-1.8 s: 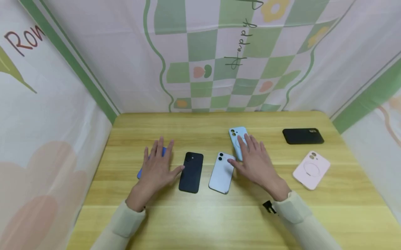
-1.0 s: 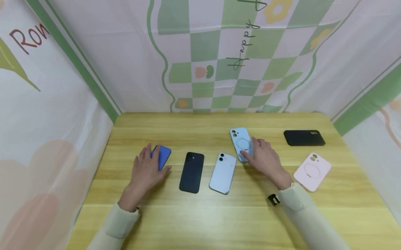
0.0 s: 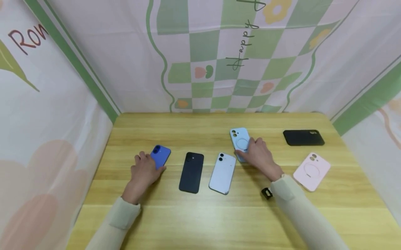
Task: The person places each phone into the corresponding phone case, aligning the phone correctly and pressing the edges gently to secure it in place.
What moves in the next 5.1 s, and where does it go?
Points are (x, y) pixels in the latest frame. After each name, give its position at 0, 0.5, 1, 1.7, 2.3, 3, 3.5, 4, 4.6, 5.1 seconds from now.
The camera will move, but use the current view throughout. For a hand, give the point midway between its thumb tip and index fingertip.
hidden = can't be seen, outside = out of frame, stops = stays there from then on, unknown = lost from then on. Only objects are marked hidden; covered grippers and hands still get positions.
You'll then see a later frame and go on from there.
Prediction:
blue phone: (156, 161) (157, 161) (158, 159) (159, 161) (159, 153) (175, 151) (192, 158) (200, 160) (202, 162) (205, 162)
light blue phone case with ring: (242, 144) (240, 143) (238, 142) (240, 143) (245, 142) (240, 133) (231, 137) (222, 141) (212, 148) (206, 152)
left hand: (164, 163) (164, 162) (165, 161) (166, 158) (165, 146) (182, 139) (198, 144) (207, 147) (204, 142) (209, 142)
right hand: (253, 147) (251, 145) (251, 142) (252, 140) (255, 141) (249, 133) (241, 134) (231, 139) (221, 145) (216, 148)

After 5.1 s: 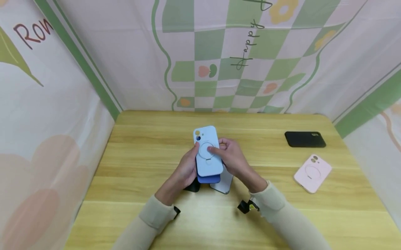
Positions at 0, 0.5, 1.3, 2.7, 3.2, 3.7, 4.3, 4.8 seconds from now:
blue phone: (207, 162) (208, 161) (211, 166) (213, 166) (215, 168) (213, 168) stops
light blue phone case with ring: (208, 151) (206, 153) (211, 160) (213, 166) (215, 168) (213, 168) stops
left hand: (211, 142) (212, 143) (218, 150) (222, 154) stops
right hand: (218, 148) (219, 145) (223, 132) (220, 142) (221, 143) (222, 144) (226, 144) (229, 146)

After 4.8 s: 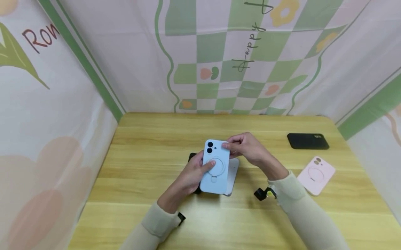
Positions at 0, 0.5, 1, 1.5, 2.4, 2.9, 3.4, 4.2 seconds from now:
blue phone: (215, 167) (216, 167) (215, 167) (215, 165) (205, 151) (205, 150) (208, 163) (210, 157)
light blue phone case with ring: (215, 167) (216, 167) (215, 167) (215, 165) (205, 151) (205, 150) (208, 163) (210, 157)
left hand: (224, 156) (225, 156) (226, 157) (224, 159) (211, 144) (209, 143) (211, 147) (207, 142)
right hand: (231, 147) (232, 148) (233, 148) (232, 146) (223, 156) (222, 159) (227, 170) (234, 156)

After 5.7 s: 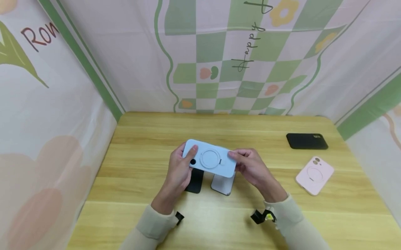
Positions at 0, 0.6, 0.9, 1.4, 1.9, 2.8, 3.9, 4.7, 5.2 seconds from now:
blue phone: (210, 158) (207, 153) (207, 152) (206, 151) (205, 146) (196, 159) (173, 155) (157, 165) (156, 167)
light blue phone case with ring: (210, 158) (207, 153) (207, 152) (206, 151) (205, 146) (196, 159) (173, 155) (157, 165) (156, 167)
left hand: (206, 143) (201, 140) (200, 139) (200, 138) (204, 142) (197, 150) (175, 153) (161, 163) (161, 164)
right hand: (236, 155) (228, 159) (229, 161) (227, 159) (225, 155) (219, 167) (192, 166) (178, 171) (176, 174)

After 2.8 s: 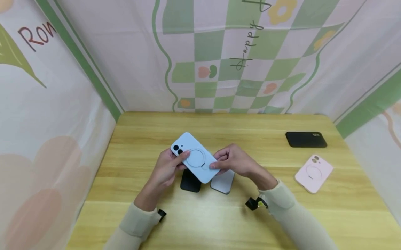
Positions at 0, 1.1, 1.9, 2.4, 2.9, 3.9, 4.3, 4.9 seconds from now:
blue phone: (195, 158) (172, 154) (156, 164) stops
light blue phone case with ring: (195, 158) (172, 154) (156, 164) stops
left hand: (197, 149) (174, 152) (160, 162) (160, 163) (158, 164) (156, 160) (157, 160) (166, 150)
right hand: (218, 166) (191, 165) (177, 170) (175, 173) (174, 174) (247, 155) (289, 153) (324, 167)

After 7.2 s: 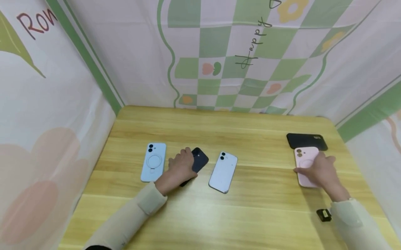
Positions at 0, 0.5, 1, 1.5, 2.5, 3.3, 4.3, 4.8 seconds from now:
black phone: (192, 165) (192, 166) (189, 164) (192, 157) (202, 161) (209, 163) (214, 165) (214, 167)
pink phone case with ring: (309, 167) (309, 166) (307, 165) (305, 162) (275, 152) (238, 152) (215, 159) (214, 161)
left hand: (202, 164) (202, 166) (199, 161) (203, 150) (210, 148) (214, 149) (215, 144) (220, 149)
right hand: (317, 164) (318, 160) (319, 156) (316, 155) (285, 143) (248, 142) (227, 151) (225, 153)

